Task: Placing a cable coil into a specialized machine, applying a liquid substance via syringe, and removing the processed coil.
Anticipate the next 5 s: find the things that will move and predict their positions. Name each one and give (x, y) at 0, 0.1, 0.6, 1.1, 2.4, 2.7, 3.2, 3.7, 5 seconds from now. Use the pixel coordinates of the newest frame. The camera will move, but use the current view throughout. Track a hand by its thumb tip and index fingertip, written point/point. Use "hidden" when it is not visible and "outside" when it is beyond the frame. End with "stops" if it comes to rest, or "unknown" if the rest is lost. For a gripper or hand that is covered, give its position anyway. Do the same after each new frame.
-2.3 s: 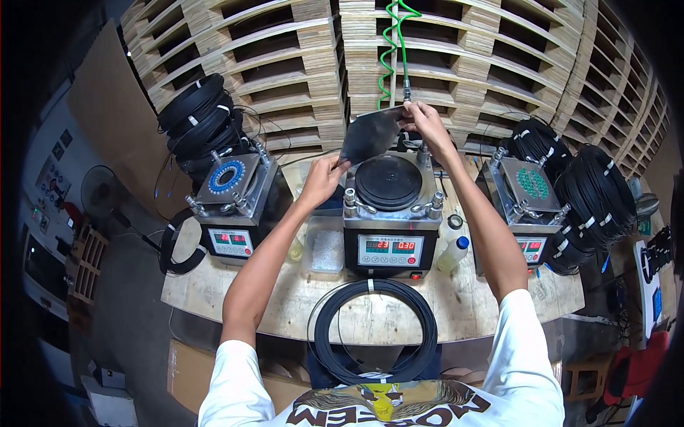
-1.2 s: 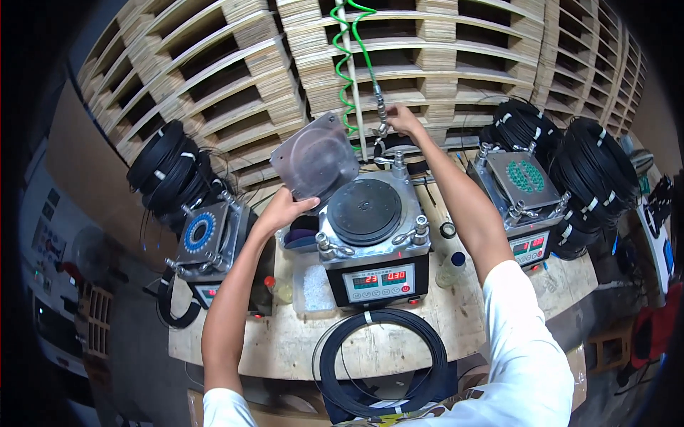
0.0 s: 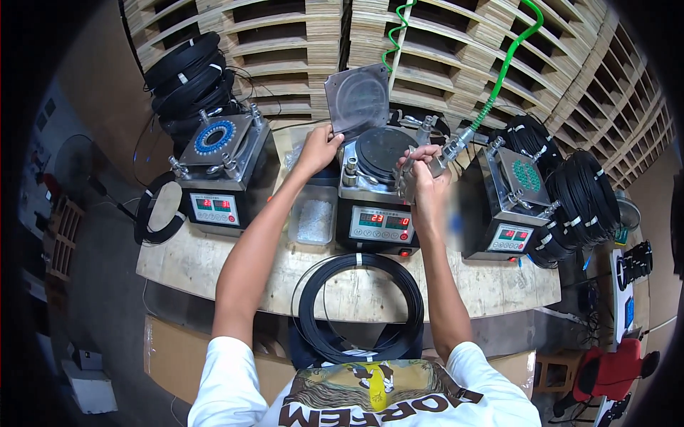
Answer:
metal spray gun with green hose: (430, 167) (427, 165) (407, 163) (441, 162) (376, 119) (393, 111) (461, 131) (506, 180) (475, 170)
round black polishing pad: (385, 152) (385, 152) (385, 152) (385, 152) (385, 152) (385, 152) (385, 152) (401, 156) (374, 115)
left hand: (342, 138)/(341, 133) (342, 137)/(341, 134) (342, 137)/(340, 136) (340, 136)/(337, 135) (345, 135)/(341, 134) (346, 136)/(342, 133) (335, 131)/(321, 119) (395, 168)/(396, 149) (365, 134)/(362, 118)
right hand: (415, 161)/(415, 156) (412, 161)/(414, 157) (393, 155)/(395, 155) (425, 155)/(427, 154) (373, 112)/(374, 111) (390, 105)/(389, 103) (439, 126)/(435, 119) (462, 166)/(459, 157) (439, 152)/(441, 149)

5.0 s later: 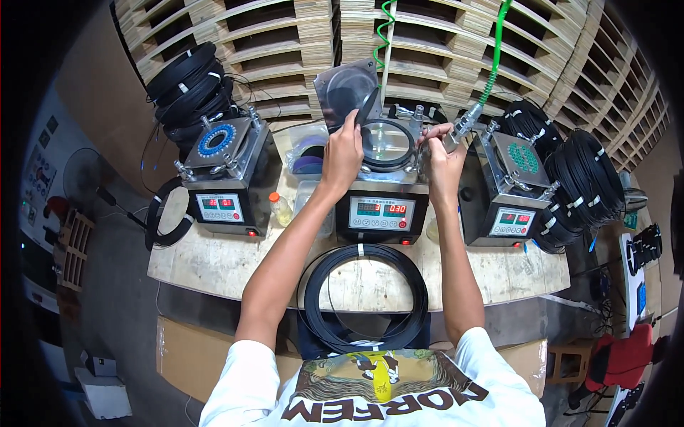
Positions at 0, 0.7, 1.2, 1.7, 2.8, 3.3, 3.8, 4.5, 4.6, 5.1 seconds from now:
metal spray gun with green hose: (448, 143) (443, 128) (482, 133) (477, 131) (399, 72) (406, 80) stops
round black polishing pad: (364, 108) (347, 107) (384, 142) (387, 142) (382, 145) stops
plastic bottle with blue cap: (434, 230) (434, 230) (434, 230) (434, 230) (434, 230) (434, 230) (451, 212) (409, 141) (400, 141) (406, 117)
left hand: (358, 127)/(355, 112) (351, 121)/(349, 109) (363, 153)/(373, 138) (378, 153)/(375, 141) (332, 130)/(318, 146) (333, 122)/(328, 128) (333, 122)/(327, 130) (341, 124)/(329, 135) stops
right hand: (430, 138)/(430, 135) (430, 121)/(431, 117) (461, 128)/(460, 120) (452, 129)/(450, 119) (388, 75)/(398, 70) (443, 141)/(440, 133) (436, 217)/(454, 204) (432, 147)/(415, 125) (426, 144)/(408, 124) (430, 121)/(413, 105)

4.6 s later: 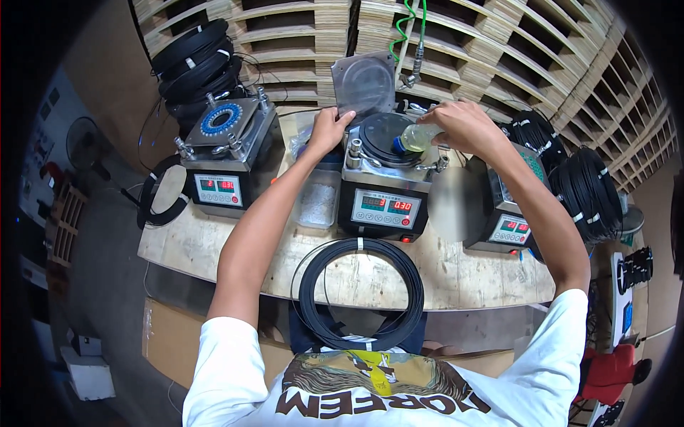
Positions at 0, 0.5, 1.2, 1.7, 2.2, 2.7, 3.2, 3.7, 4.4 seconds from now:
square metal fixture plate with green connectors: (364, 85) (367, 86) (366, 86) (363, 83) (362, 84) (361, 85) (374, 92) (405, 105) (397, 122)
plastic bottle with blue cap: (418, 138) (425, 115) (416, 112) (457, 140) (452, 225) stops
left hand: (355, 113)/(340, 124) (357, 113)/(343, 125) (356, 114)/(344, 123) (352, 112)/(336, 122) (348, 110)/(335, 119) (352, 113)/(335, 123) (357, 115)/(342, 117) (367, 96)/(358, 86) (365, 109)/(358, 99)
right hand: (438, 144)/(421, 121) (443, 120)/(428, 102) (436, 119)/(421, 101) (460, 157)/(462, 133) (440, 231)/(461, 212) (425, 83)/(421, 77) (367, 49)/(388, 70) (437, 108)/(441, 95) (424, 129)/(427, 120)

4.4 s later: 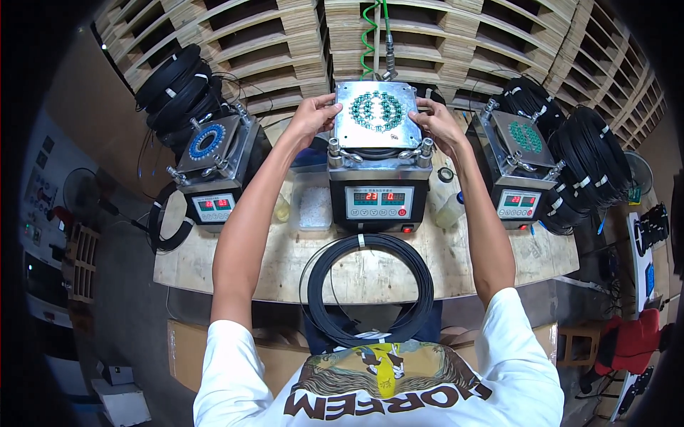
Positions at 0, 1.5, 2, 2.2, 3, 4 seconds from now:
black cable coil with white ties: (370, 290) (370, 290) (373, 290) (371, 290) (372, 290) (295, 264)
left hand: (343, 106)/(337, 96) (336, 124)/(330, 117) (340, 257)/(326, 243) (339, 259)/(328, 244) (337, 256)/(325, 241) (243, 252)/(227, 239)
right hand: (407, 114)/(410, 105) (419, 128)/(418, 125) (411, 260)/(420, 249) (407, 266)/(420, 253) (412, 261)/(413, 249) (349, 214)/(344, 193)

